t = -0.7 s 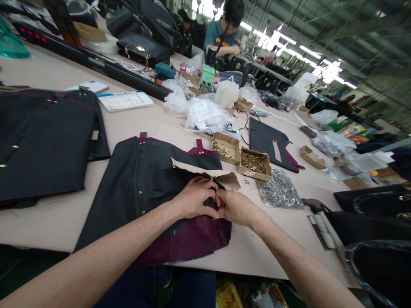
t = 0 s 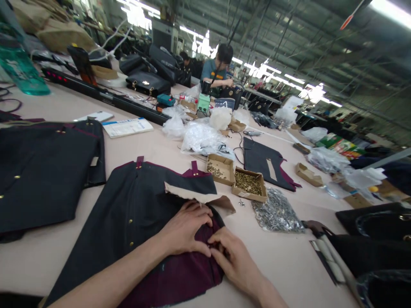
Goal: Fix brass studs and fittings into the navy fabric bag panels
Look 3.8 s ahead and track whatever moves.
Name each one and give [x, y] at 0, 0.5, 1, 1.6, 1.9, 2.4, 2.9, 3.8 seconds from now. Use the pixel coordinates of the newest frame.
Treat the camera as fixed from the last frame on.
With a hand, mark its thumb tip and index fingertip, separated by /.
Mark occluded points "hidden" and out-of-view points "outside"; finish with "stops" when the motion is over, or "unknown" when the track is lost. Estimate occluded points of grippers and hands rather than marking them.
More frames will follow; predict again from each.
navy bag panel with maroon lining: [153, 238] [161, 203] [162, 205] [165, 207] [162, 211] [158, 214] [156, 225] [147, 240]
small metal buckle ring: hidden hidden hidden hidden hidden [254, 216] [247, 228] [203, 230]
left hand: [213, 256]/[211, 231] [209, 256]/[212, 231] [202, 234]/[211, 230] [201, 231]/[212, 229] [202, 231]/[211, 230] [201, 231]/[210, 231] [202, 232]/[209, 227] [197, 229]/[206, 230]
right hand: [214, 252]/[207, 248] [255, 181]/[249, 184] [252, 189]/[250, 189] [268, 212]/[262, 206] [262, 220]/[255, 215] [255, 223]/[254, 218] [246, 229]/[246, 227] [206, 235]/[205, 227]

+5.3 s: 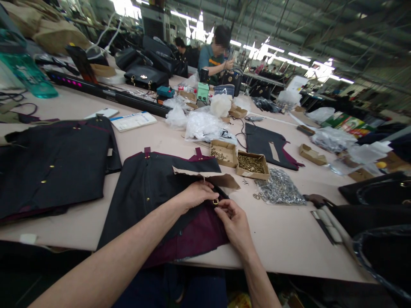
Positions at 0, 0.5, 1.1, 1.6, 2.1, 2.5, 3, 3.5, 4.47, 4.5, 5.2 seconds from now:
left hand: [220, 195]/[218, 199] [221, 201]/[219, 205] [218, 207]/[217, 209] [216, 208]/[218, 210] [220, 209]/[218, 210] [217, 209]/[216, 211] [216, 208]/[215, 212] [217, 210]/[216, 211] [217, 210]/[218, 213] stops
right hand: [217, 208]/[217, 206] [219, 211]/[222, 196] [222, 221]/[219, 222] [223, 217]/[216, 205] [224, 220]/[216, 216] [225, 226]/[218, 223] [227, 227]/[217, 224] [227, 228]/[219, 230] [228, 219]/[220, 220] [228, 218]/[220, 219] [227, 213]/[222, 214]

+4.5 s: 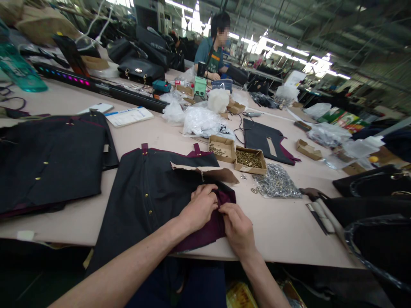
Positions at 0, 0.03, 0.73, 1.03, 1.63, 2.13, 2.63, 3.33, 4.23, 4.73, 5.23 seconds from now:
left hand: [216, 205]/[217, 207] [215, 204]/[217, 207] [215, 203]/[219, 208] [215, 201]/[219, 206] [215, 204]/[217, 209] [216, 204]/[218, 208] [216, 208]/[220, 211] [217, 211]/[222, 212] [216, 208]/[221, 207] [215, 208]/[220, 208] [219, 208]/[227, 203]
right hand: [227, 213]/[219, 213] [227, 211]/[219, 212] [225, 207]/[220, 208] [225, 205]/[221, 205] [226, 225]/[220, 226] [227, 226]/[220, 229] [229, 225]/[221, 228] [230, 225]/[222, 228] [222, 207]/[220, 211] [218, 211]/[220, 216] [219, 207]/[227, 214]

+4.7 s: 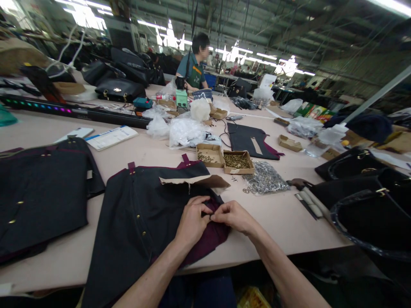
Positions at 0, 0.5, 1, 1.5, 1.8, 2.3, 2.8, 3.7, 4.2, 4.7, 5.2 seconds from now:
left hand: [210, 215]/[214, 215] [213, 215]/[220, 208] [209, 213]/[214, 208] [214, 211]/[215, 209] [212, 209]/[216, 210] [214, 215]/[216, 209] [215, 216]/[217, 211] [199, 197]/[197, 192] [199, 200]/[201, 187] [203, 200]/[202, 198] [203, 200]/[202, 197]
right hand: [212, 218]/[216, 222] [213, 214]/[222, 219] [213, 213]/[214, 215] [215, 212]/[214, 214] [215, 206]/[213, 212] [215, 197]/[214, 204] [214, 196]/[213, 200] [209, 199]/[205, 200] [208, 200]/[205, 199] [211, 208]/[204, 206] [208, 203]/[205, 202]

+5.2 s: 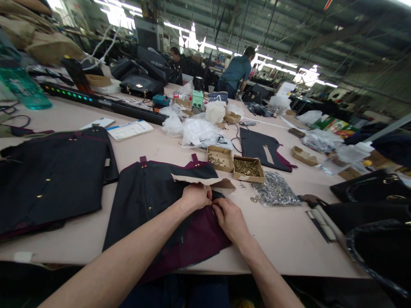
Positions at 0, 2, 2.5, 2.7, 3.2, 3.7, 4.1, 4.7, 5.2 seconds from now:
small brass stud: hidden hidden hidden [220, 149] [226, 193] [213, 202] [211, 202] hidden hidden
right hand: [216, 206]/[213, 205] [220, 156]/[219, 157] [218, 157]/[218, 156] [222, 153]/[220, 153] [228, 193]/[226, 194] [216, 204]/[214, 205] [214, 205]/[211, 207] [214, 204]/[213, 203] [212, 206]/[215, 205]

